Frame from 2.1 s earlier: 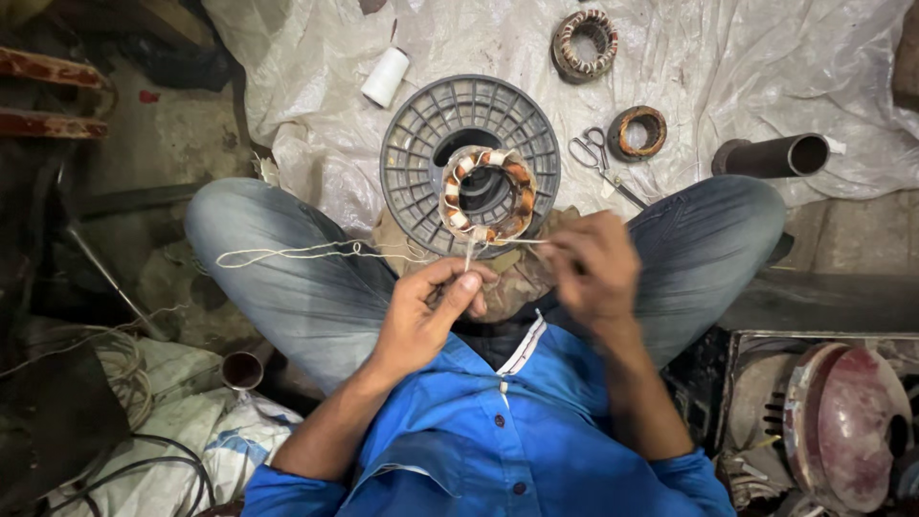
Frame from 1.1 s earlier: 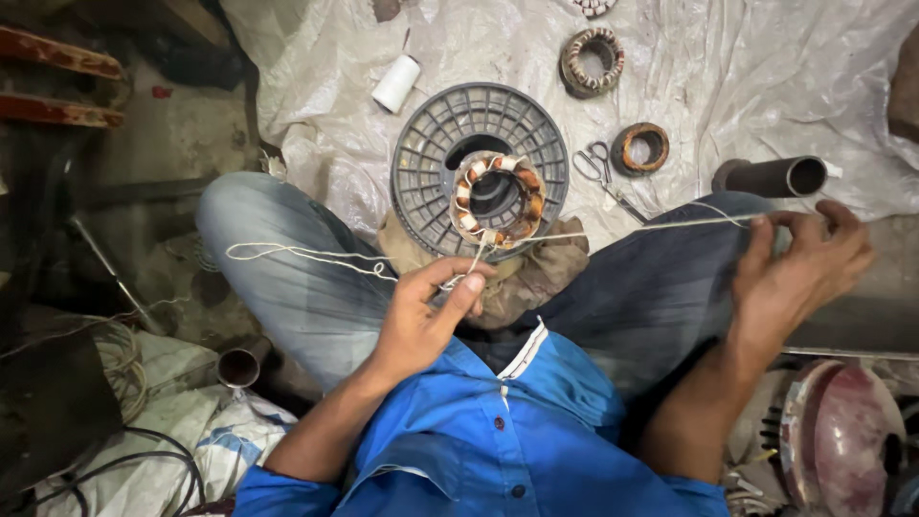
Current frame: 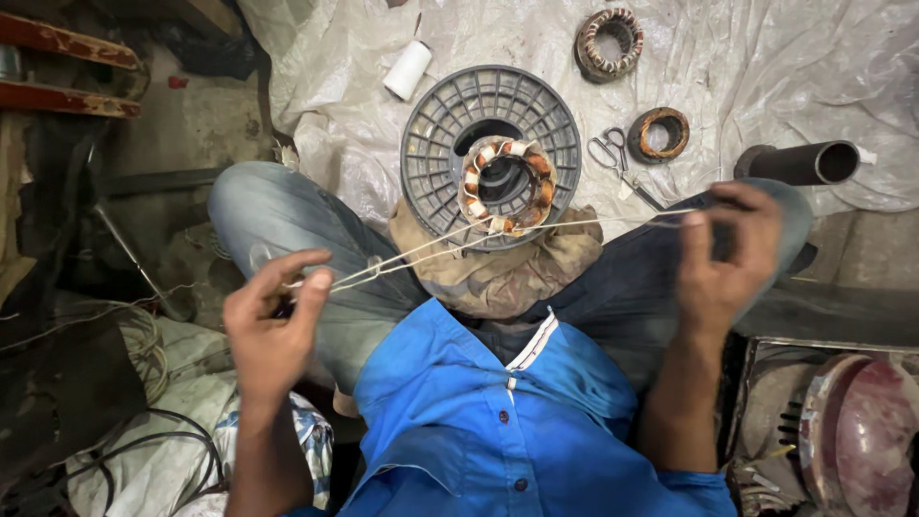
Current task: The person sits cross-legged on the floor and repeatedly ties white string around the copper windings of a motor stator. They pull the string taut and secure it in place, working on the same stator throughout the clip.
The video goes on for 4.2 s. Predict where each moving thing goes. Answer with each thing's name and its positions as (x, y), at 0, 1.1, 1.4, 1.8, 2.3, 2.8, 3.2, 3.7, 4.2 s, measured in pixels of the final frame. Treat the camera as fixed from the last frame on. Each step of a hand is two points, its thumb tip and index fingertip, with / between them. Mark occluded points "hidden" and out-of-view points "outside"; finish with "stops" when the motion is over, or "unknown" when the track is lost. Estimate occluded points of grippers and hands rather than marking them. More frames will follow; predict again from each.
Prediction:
white string: (459, 247) (511, 236) (454, 257) (489, 244) (466, 277) (490, 252) (484, 260) (490, 271) (524, 185)
left hand: (322, 271)/(317, 248) (390, 300)/(409, 289) (392, 298)/(417, 281) (366, 309)/(386, 279) (388, 381)/(411, 375) (387, 377)/(414, 357) (403, 395)/(430, 372) (458, 350)/(493, 362) (517, 89)/(547, 12)
right hand: (696, 208)/(702, 221) (837, 216)/(900, 215) (539, 249)/(556, 231) (729, 226)/(731, 235) (533, 255)/(549, 235) (798, 218)/(821, 217) (593, 221)/(609, 221) (501, 272)/(508, 251) (526, 254)/(538, 247)

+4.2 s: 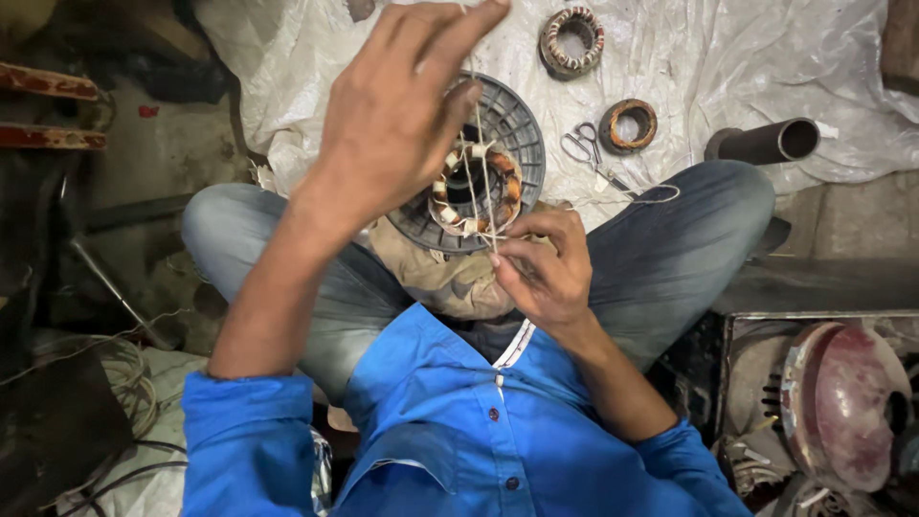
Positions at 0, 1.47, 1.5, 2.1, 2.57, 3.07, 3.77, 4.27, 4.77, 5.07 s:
white string: (485, 187) (463, 164) (463, 164) (462, 164) (466, 173) (662, 212) (617, 245) (612, 246) (634, 223) (602, 225)
left hand: (466, 95)/(483, 19) (472, 234)/(461, 213) (472, 233)/(461, 213) (475, 237)/(475, 216) (477, 234)/(472, 211) (473, 234)/(474, 212) (455, 233)/(457, 210) stops
right hand: (499, 254)/(508, 246) (483, 215)/(492, 201) (482, 215)/(492, 201) (486, 199)/(495, 188) (494, 252)/(506, 240) (800, 192)/(870, 173) (472, 333)/(449, 320) (457, 351)/(450, 327) (451, 274)/(455, 255) (466, 296)/(464, 284)

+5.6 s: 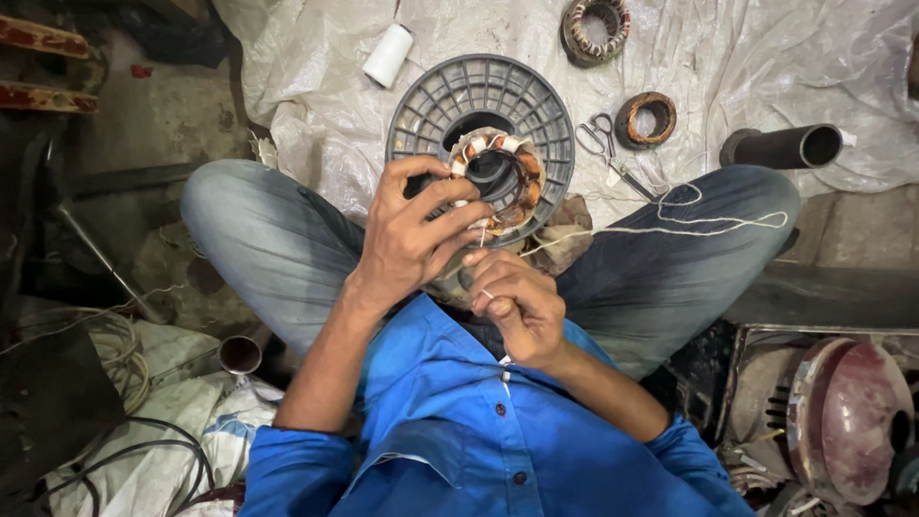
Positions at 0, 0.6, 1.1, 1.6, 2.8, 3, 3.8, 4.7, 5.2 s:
white string: (632, 231) (625, 239) (565, 275) (508, 281) (392, 240) (465, 246) (437, 215) (442, 211) (431, 232)
left hand: (475, 236)/(481, 209) (487, 287)/(498, 258) (480, 325)/(480, 295) (428, 331)/(431, 315) (493, 312)/(478, 265) (338, 248)/(351, 243) (281, 216)/(255, 203) (413, 270)/(393, 253) (282, 252)/(281, 249)
right hand: (491, 305)/(479, 307) (498, 354)/(498, 338) (660, 230)/(666, 226) (594, 241)/(594, 234) (508, 298)/(509, 282) (560, 249)/(567, 237) (589, 223)/(598, 215) (544, 262)/(553, 248) (598, 215)/(609, 204)

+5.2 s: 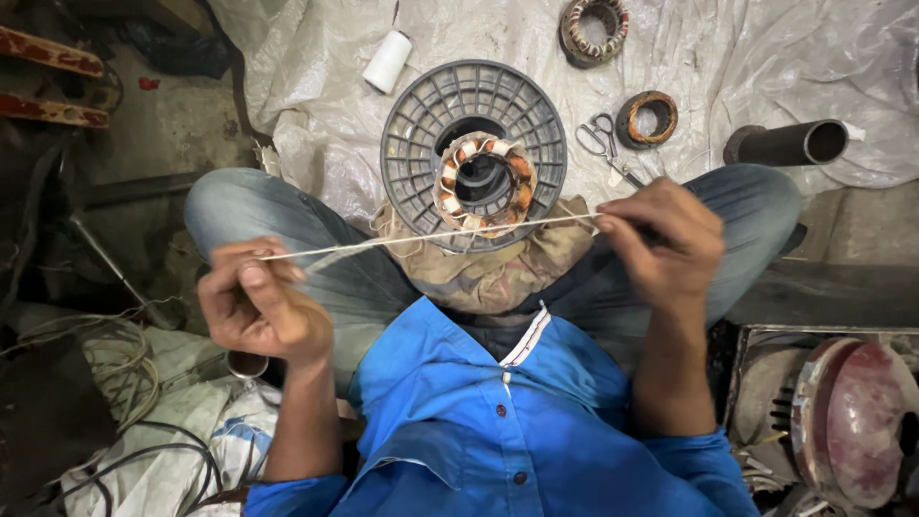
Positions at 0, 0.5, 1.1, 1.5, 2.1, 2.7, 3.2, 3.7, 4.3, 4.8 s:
white string: (424, 237) (484, 279) (490, 299) (506, 317) (403, 245) (482, 261) (472, 239) stops
left hand: (278, 259)/(277, 256) (441, 290)/(434, 284) (492, 317)/(477, 296) (490, 354)/(470, 352) (474, 301)/(465, 284) (476, 266)/(468, 257) (483, 250)/(462, 247) (470, 242)/(460, 242) (469, 241)/(458, 245) (468, 239)/(456, 234)
right hand: (591, 218)/(602, 206) (531, 275)/(538, 259) (511, 296)/(517, 277) (585, 203)/(585, 190) (553, 234)/(554, 219) (503, 277)/(508, 258) (530, 221)/(533, 212) (524, 203)/(528, 196) (519, 204)/(524, 194) (500, 204)/(500, 191)

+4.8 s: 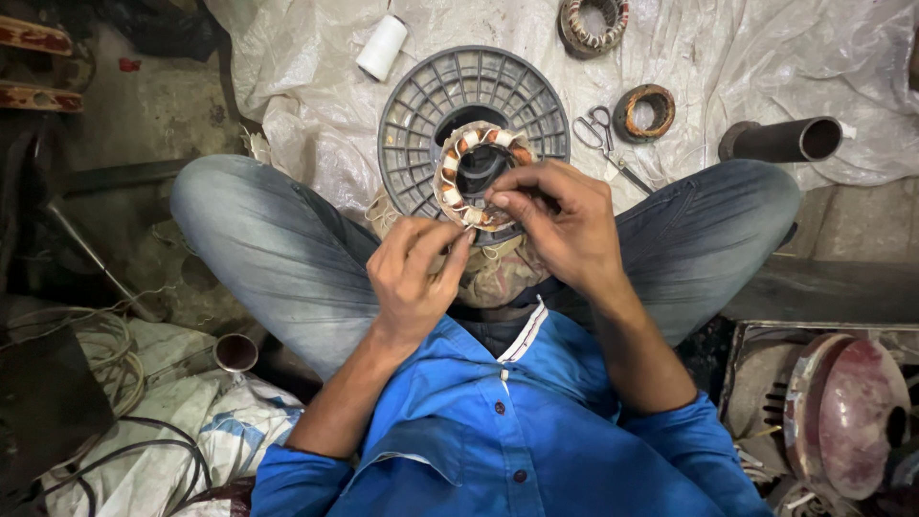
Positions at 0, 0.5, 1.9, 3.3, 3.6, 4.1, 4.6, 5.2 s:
white string: (474, 231) (478, 236) (482, 276) (508, 235) (586, 206) (529, 228) (497, 228) (519, 219)
left hand: (469, 234)/(457, 228) (474, 244)/(472, 231) (502, 349)/(506, 341) (488, 275)/(504, 268) (487, 265)/(507, 263) (479, 260)/(499, 257) stops
right hand: (502, 198)/(502, 185) (497, 200)/(500, 183) (500, 289)/(494, 276) (563, 253)/(574, 245) (750, 178)/(764, 175) (615, 227)/(619, 220) (531, 241)/(546, 212) (657, 178)/(679, 152)

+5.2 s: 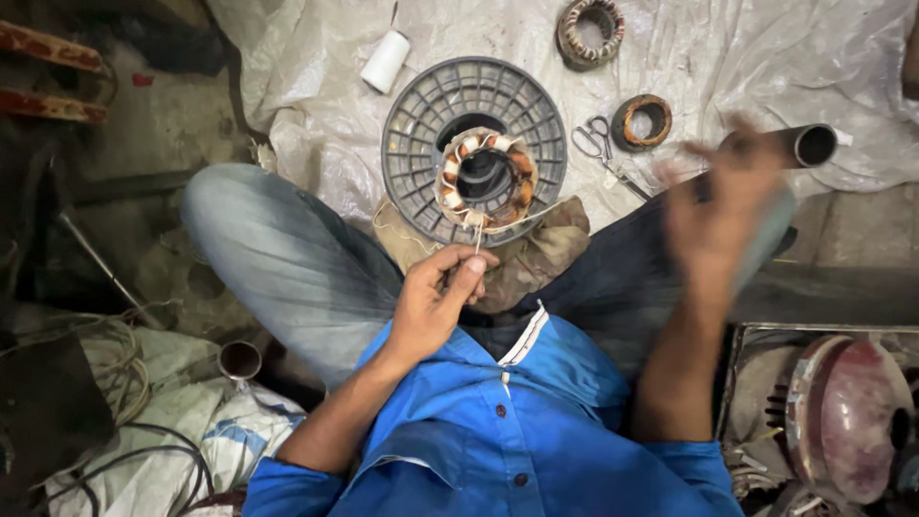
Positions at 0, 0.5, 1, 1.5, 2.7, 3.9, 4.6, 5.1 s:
white string: (517, 221) (551, 214) (504, 230) (481, 240) (497, 227) (508, 243) (510, 226) (527, 242)
right hand: (651, 182)/(671, 156) (719, 183)/(727, 187) (534, 242)/(548, 228) (570, 219)/(587, 190) (519, 248)/(538, 233) (542, 275)/(552, 261) (559, 227)/(578, 197) (576, 253)/(593, 249)

